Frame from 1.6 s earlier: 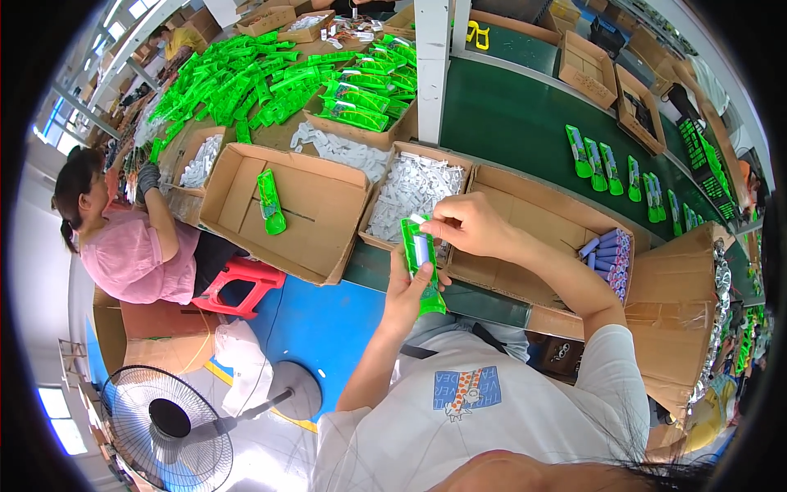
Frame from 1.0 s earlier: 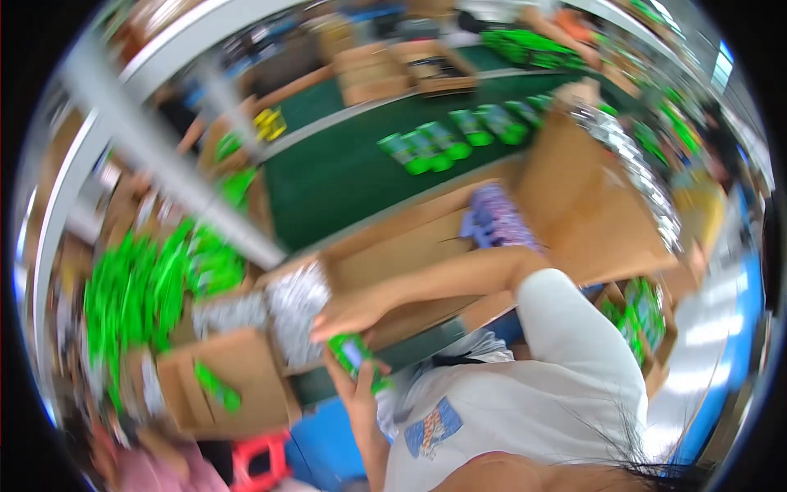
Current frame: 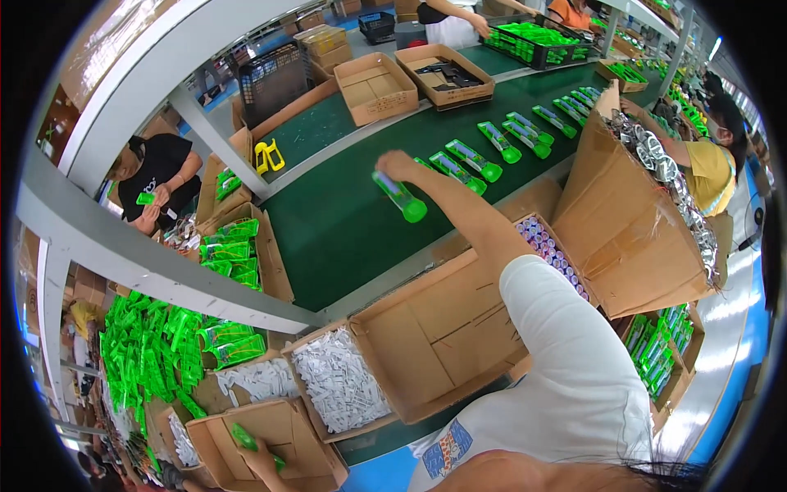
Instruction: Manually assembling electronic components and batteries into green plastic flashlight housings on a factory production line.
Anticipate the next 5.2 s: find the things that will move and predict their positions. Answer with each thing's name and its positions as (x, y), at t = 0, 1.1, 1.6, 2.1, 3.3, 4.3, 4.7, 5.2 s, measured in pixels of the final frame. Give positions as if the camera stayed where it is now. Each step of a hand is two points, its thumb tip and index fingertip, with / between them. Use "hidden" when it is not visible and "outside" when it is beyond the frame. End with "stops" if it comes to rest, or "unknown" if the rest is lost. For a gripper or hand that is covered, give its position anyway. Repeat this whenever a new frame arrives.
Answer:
green flashlight housing: (400, 197) (420, 191) stops
green flashlight housing: (255, 446) (386, 414) (397, 406) (433, 394) (373, 447) (404, 402) (404, 379) (377, 202)
purple battery: hidden hidden hidden (425, 351) (354, 444) (391, 393) (393, 363) (369, 188)
small white plastic piece: hidden hidden hidden hidden hidden (362, 379) (369, 344) hidden
left hand: (257, 442)/(238, 445) (390, 412)/(373, 384) (412, 407)/(380, 385) (451, 396)/(430, 380) (373, 438)/(364, 433) (403, 398)/(389, 379) (409, 371)/(395, 352) (398, 364)/(376, 345)
right hand: (372, 171)/(376, 173) (428, 400)/(421, 405) (441, 412)/(442, 408) (445, 344)/(437, 334) (336, 368)/(335, 365) (368, 377)/(364, 373) (368, 348)/(363, 346) (355, 178)/(354, 177)

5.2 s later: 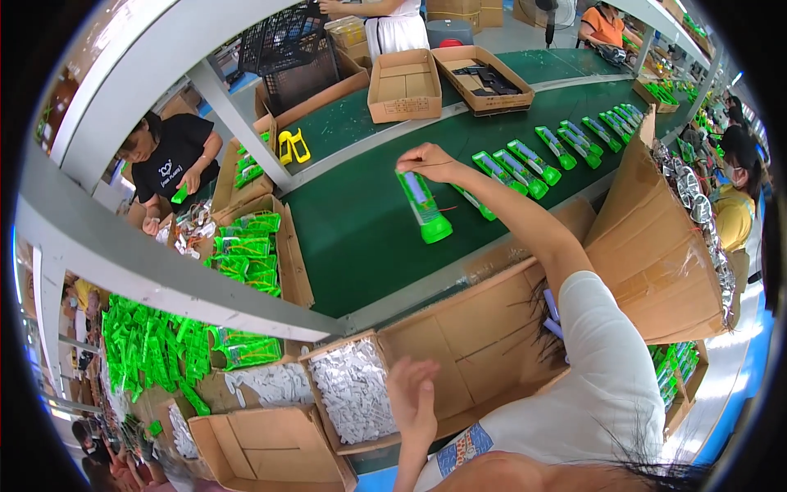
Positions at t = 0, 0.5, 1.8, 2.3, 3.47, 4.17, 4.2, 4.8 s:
green flashlight housing: (423, 204) (483, 190) stops
green flashlight housing: hidden hidden (221, 446) (221, 446) (221, 446) (220, 441) (220, 439) (237, 446)
shallow cardboard box: (271, 451) (271, 451) (276, 433) (271, 476) (266, 457) (262, 442) stops
purple battery: (416, 188) (475, 181) stops
left hand: (432, 382)/(410, 359) (434, 393)/(434, 370) (312, 465)/(302, 459) outside outside/(309, 491) (229, 456)/(206, 450) (230, 458)/(209, 451) (238, 439)/(231, 441)
right hand: (400, 174)/(398, 173) (421, 144)/(419, 148) (223, 336)/(207, 292) (230, 324)/(222, 294) (237, 332)/(224, 290) (239, 352)/(228, 308) (238, 356)/(225, 311) (234, 355)/(224, 313)

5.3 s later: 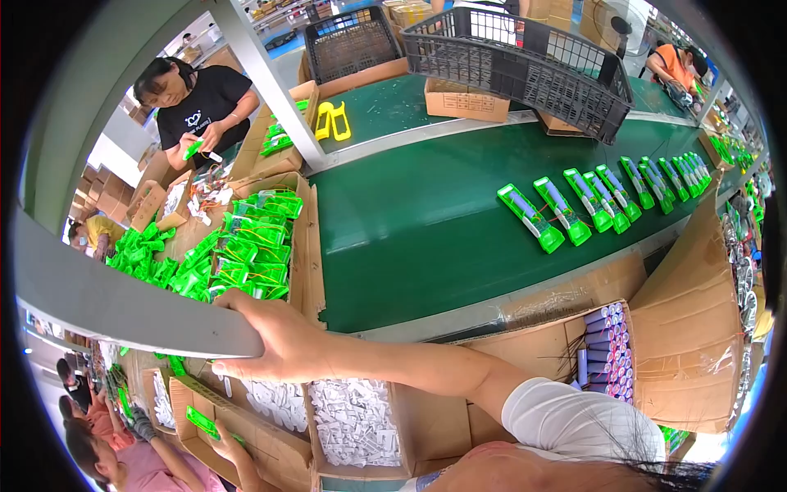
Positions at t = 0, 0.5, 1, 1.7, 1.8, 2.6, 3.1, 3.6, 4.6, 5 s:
green flashlight housing: (209, 427) (209, 428) (209, 426) (210, 427) (210, 429) (206, 422) (209, 423) (369, 439) (405, 444) (438, 454)
left hand: (214, 421)/(210, 424) (213, 423)/(215, 425) (214, 423)/(215, 424) (213, 421)/(213, 424) (213, 420)/(213, 423) (216, 420)/(203, 415) (211, 410)/(207, 409) (374, 450)/(368, 417) (421, 450)/(411, 433) (454, 465)/(443, 445)
right hand: (223, 368)/(218, 311) (226, 368)/(218, 311) (225, 369)/(218, 310) (222, 366)/(217, 307) (223, 364)/(219, 307) (219, 362)/(217, 309) (225, 355)/(226, 300) (419, 450)/(394, 468) (491, 408)/(495, 406) (569, 345)/(570, 326)

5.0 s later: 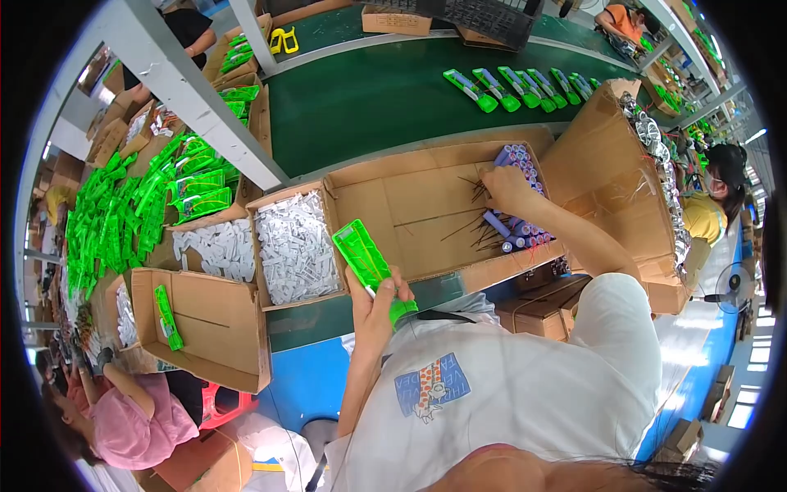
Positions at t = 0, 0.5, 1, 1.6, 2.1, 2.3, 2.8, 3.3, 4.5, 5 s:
green flashlight housing: (373, 269) (400, 251) (375, 262) (310, 334) (322, 320) (305, 313) (309, 294) (328, 286) (465, 99) (466, 90)
green flashlight housing: (167, 317) (167, 317) (167, 317) (167, 317) (167, 317) (167, 317) (167, 317) (167, 317) (172, 321) (328, 278)
purple battery: hidden (413, 230) (372, 259) (296, 327) (308, 312) (287, 311) (290, 286) (317, 276) (462, 86) (461, 82)
small white plastic piece: hidden hidden hidden hidden (295, 264) (304, 272) (313, 263) (303, 254) hidden hidden
left hand: (390, 279)/(376, 257) (417, 265)/(401, 240) (393, 271)/(373, 250) (312, 329)/(311, 311) (329, 310)/(321, 298) (314, 297)/(300, 288) (317, 277)/(302, 273) (333, 274)/(318, 258) (167, 308)/(155, 308) (308, 283)/(312, 259)
right hand: (491, 200)/(489, 181) (415, 234)/(414, 214) (371, 269)/(390, 248) (322, 234)/(316, 235) (306, 260)/(295, 252) (314, 269)/(305, 251) (324, 260)/(336, 253) (316, 257)/(339, 253) (454, 64)/(451, 64) (372, 289)/(365, 288)

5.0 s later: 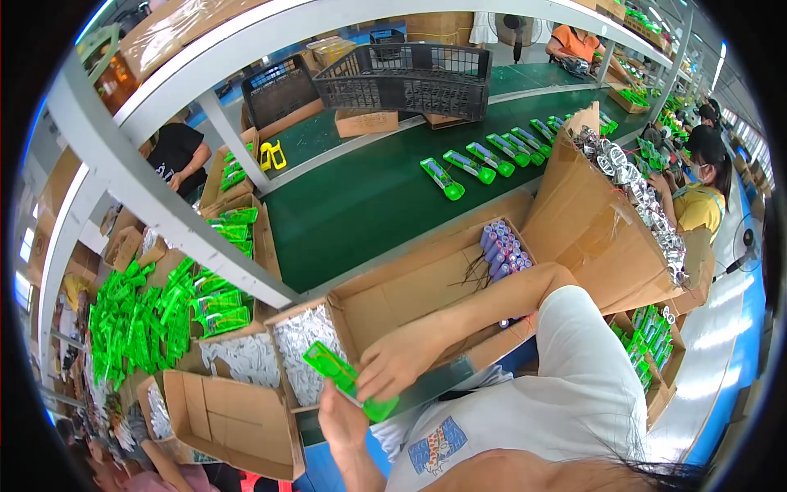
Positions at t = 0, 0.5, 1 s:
green flashlight housing: (348, 380) (370, 370) (384, 378)
left hand: (330, 387)/(331, 366) (379, 379)/(361, 357) (400, 384)/(380, 362)
right hand: (386, 386)/(379, 385) (376, 370)/(379, 373) (474, 312)/(467, 304)

